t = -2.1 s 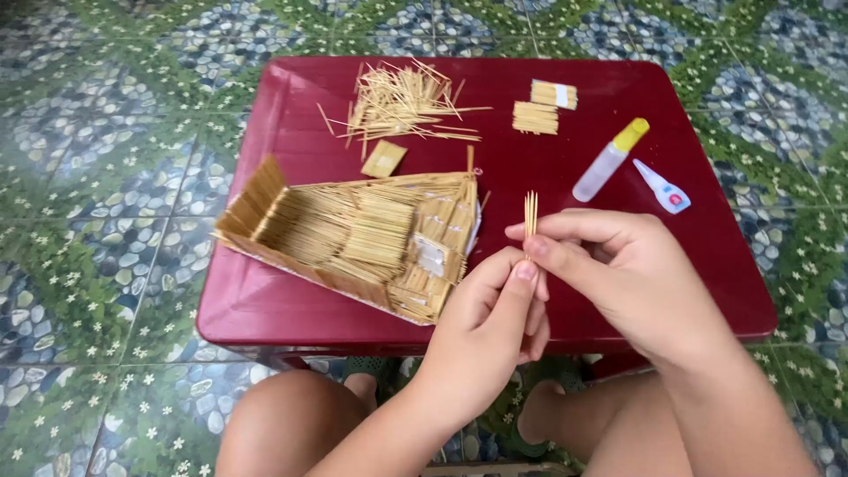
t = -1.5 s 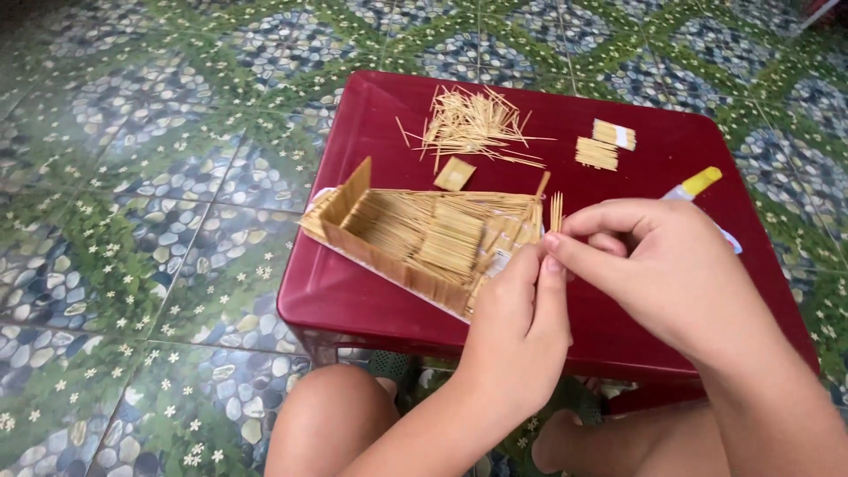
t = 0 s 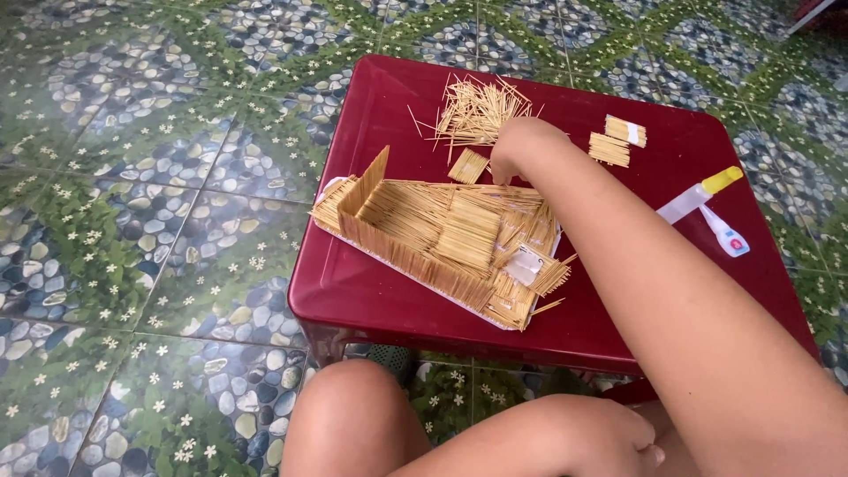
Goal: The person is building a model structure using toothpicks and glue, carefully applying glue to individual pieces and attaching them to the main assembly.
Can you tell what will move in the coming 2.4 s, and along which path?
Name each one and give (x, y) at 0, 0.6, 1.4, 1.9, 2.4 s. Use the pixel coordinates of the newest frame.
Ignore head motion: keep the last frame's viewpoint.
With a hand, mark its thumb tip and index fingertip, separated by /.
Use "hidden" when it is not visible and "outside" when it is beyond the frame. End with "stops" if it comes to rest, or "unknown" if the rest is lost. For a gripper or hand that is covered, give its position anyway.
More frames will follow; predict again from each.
left hand: (663, 456)/(638, 461) (661, 469)/(623, 475) (662, 471)/(626, 472) (662, 474)/outside (653, 470)/(601, 473)
right hand: (499, 185)/(517, 167) (504, 185)/(516, 175) (501, 185)/(519, 158) (519, 168)/(519, 164) (501, 137)/(505, 142)

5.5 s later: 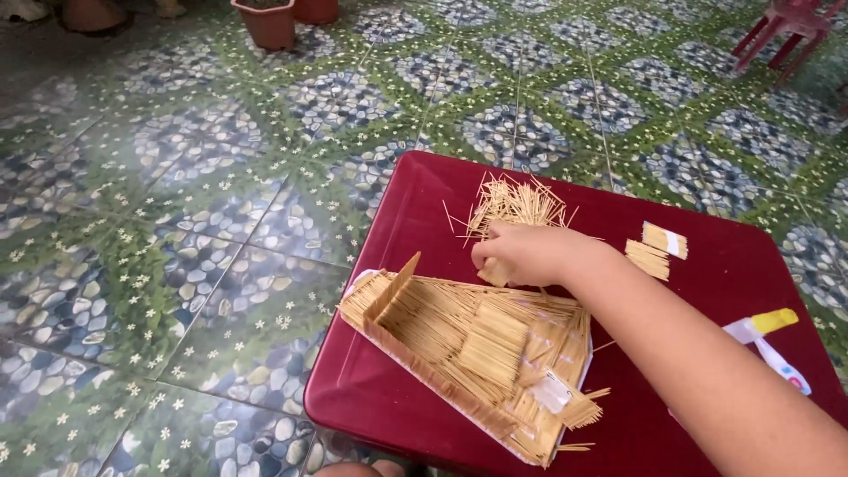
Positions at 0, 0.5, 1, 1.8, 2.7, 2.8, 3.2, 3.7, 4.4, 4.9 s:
square toothpick panel: (494, 272) (521, 239) (639, 340) (695, 340) (769, 416) (760, 412) (754, 393) (719, 370) (712, 397) outside
small white super glue bottle: (790, 376) (790, 376) (790, 376) (790, 376) (790, 376) (790, 376) (790, 376) (781, 380) outside (787, 345)
pale conical glue cap: (766, 350) (766, 350) (766, 350) (766, 350) (766, 350) (766, 350) (766, 350) (766, 350) outside outside
right hand: (516, 289)/(482, 271) (513, 253)/(512, 235) (665, 322)/(656, 307) outside (749, 358)/(741, 351) (747, 356)/(739, 350) (741, 363)/(738, 360) outside/(829, 348) outside outside/(847, 348)

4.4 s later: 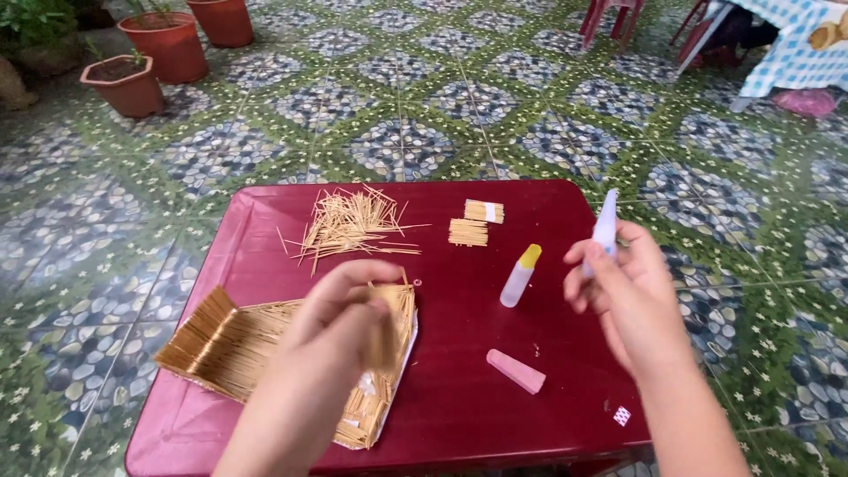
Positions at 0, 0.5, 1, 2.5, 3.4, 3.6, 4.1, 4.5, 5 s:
square toothpick panel: (380, 331) (481, 412) (486, 418) (476, 419) (459, 439) stops
small white super glue bottle: (600, 246) (546, 269) (502, 320) (495, 321) (486, 370) (480, 418) (485, 402) (483, 402) (483, 423)
pale conical glue cap: (610, 207) (550, 229) (470, 307) (468, 312) (462, 343) (457, 397) (453, 396) (441, 387) (454, 400)
left hand: (377, 312)/(406, 280) (455, 405)/(488, 380) (477, 404)/(485, 399) (472, 422)/(478, 399) (421, 398)/(413, 344) (425, 414)/(453, 378) (451, 415)/(463, 411) (455, 398)/(431, 407) (440, 406)/(479, 393)
right hand: (588, 248)/(588, 234) (534, 274)/(538, 259) (494, 327)/(488, 317) (488, 332)/(486, 319) (466, 394)/(460, 363) (467, 449)/(454, 417) (462, 438)/(443, 418) (451, 431)/(454, 409) (460, 451)/(461, 457)

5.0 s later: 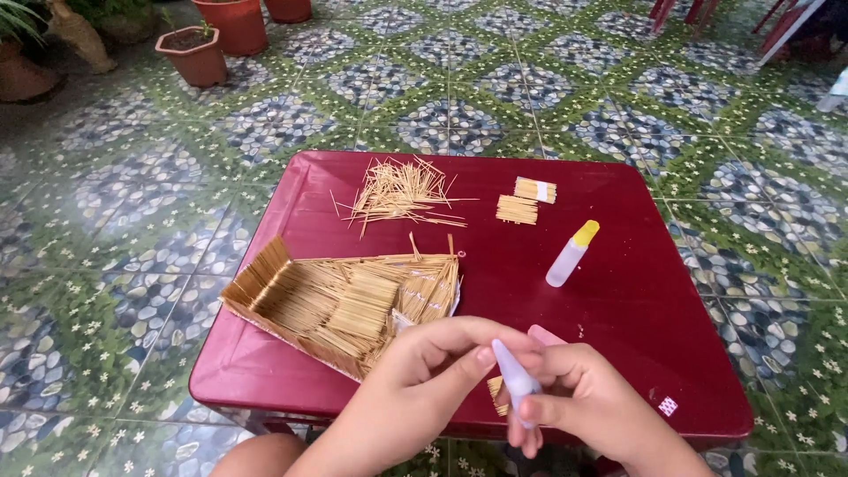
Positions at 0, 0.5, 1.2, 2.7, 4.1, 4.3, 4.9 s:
square toothpick panel: (500, 395) (500, 395) (500, 395) (500, 395) (500, 395) (511, 392) (546, 384)
small white super glue bottle: (523, 391) (514, 359) (533, 357) (525, 350) (727, 276) (719, 279) (675, 283)
pale conical glue cap: (504, 355) (482, 328) (517, 334) (435, 276) hidden (589, 375) (583, 382)
left hand: (501, 346)/(539, 341) (495, 331)/(509, 329) (520, 358)/(539, 310) (456, 291)/(467, 281) (606, 392)/(607, 382) (596, 398)/(595, 371) (541, 402)/(525, 368)
right hand: (507, 403)/(505, 411) (495, 378)/(500, 376) (511, 375)/(512, 378) (504, 366)/(509, 387) (705, 276)/(705, 263) (696, 280)/(699, 269) (650, 287)/(660, 271)

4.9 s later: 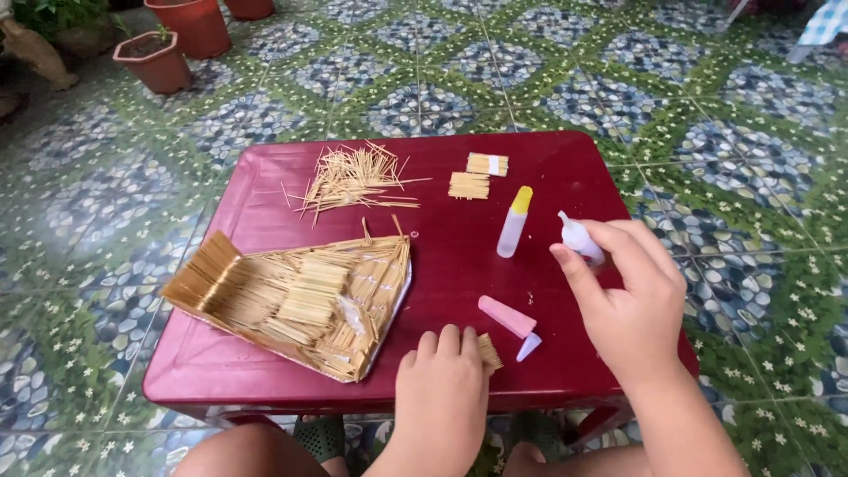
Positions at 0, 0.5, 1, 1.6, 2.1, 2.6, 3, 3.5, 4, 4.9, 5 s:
square toothpick panel: (488, 354) (493, 362) (486, 356) (188, 203) (253, 239) (256, 250) stops
small white super glue bottle: (580, 240) (570, 243) (599, 233) (456, 247) (305, 193) (281, 190) (296, 185) (292, 185) (290, 184) (297, 176) (296, 176)
left hand: (486, 372)/(469, 341) (484, 374)/(462, 341) (482, 378)/(478, 374) (166, 207)/(168, 201) (232, 210)/(239, 218) (243, 237)/(256, 218) (241, 230)/(254, 221) (244, 232)/(254, 223) (244, 231)/(252, 225) (239, 229)/(246, 233) (238, 232)/(244, 233)
right hand: (557, 246)/(568, 230) (547, 249)/(562, 234) (575, 234)/(588, 230) (441, 254)/(444, 247) (294, 212)/(293, 199) (269, 206)/(274, 201) (280, 193)/(284, 186) (277, 193)/(281, 187) (274, 196)/(280, 186) (283, 186)/(288, 178) (282, 186)/(286, 177)

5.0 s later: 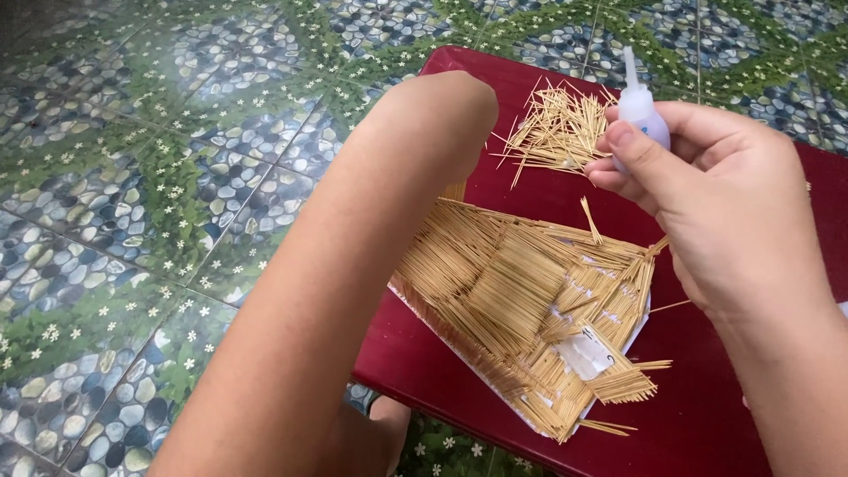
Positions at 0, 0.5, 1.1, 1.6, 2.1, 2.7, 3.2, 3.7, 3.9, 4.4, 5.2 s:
small white super glue bottle: (641, 122) (612, 145) (567, 175) (546, 185) (485, 190) (464, 188) (460, 188) (457, 191) (458, 192) (462, 193) (475, 195)
left hand: (443, 161)/(445, 164) (450, 202)/(447, 167) (448, 179)/(450, 165) (448, 171)/(450, 162) (451, 184)/(448, 170) (460, 176)/(456, 173) (446, 166)/(448, 164) (441, 171)/(442, 168) (442, 173)/(441, 169) (439, 172)/(440, 170) (446, 178)/(446, 167)
right hand: (610, 131)/(607, 117) (594, 169)/(575, 130) (592, 171)/(561, 155) (566, 190)/(546, 176) (512, 188)/(484, 190) (490, 198)/(476, 187) (480, 193)/(457, 181) (472, 205)/(464, 190) (474, 207)/(469, 190) (483, 205)/(473, 189) (492, 207)/(509, 194)

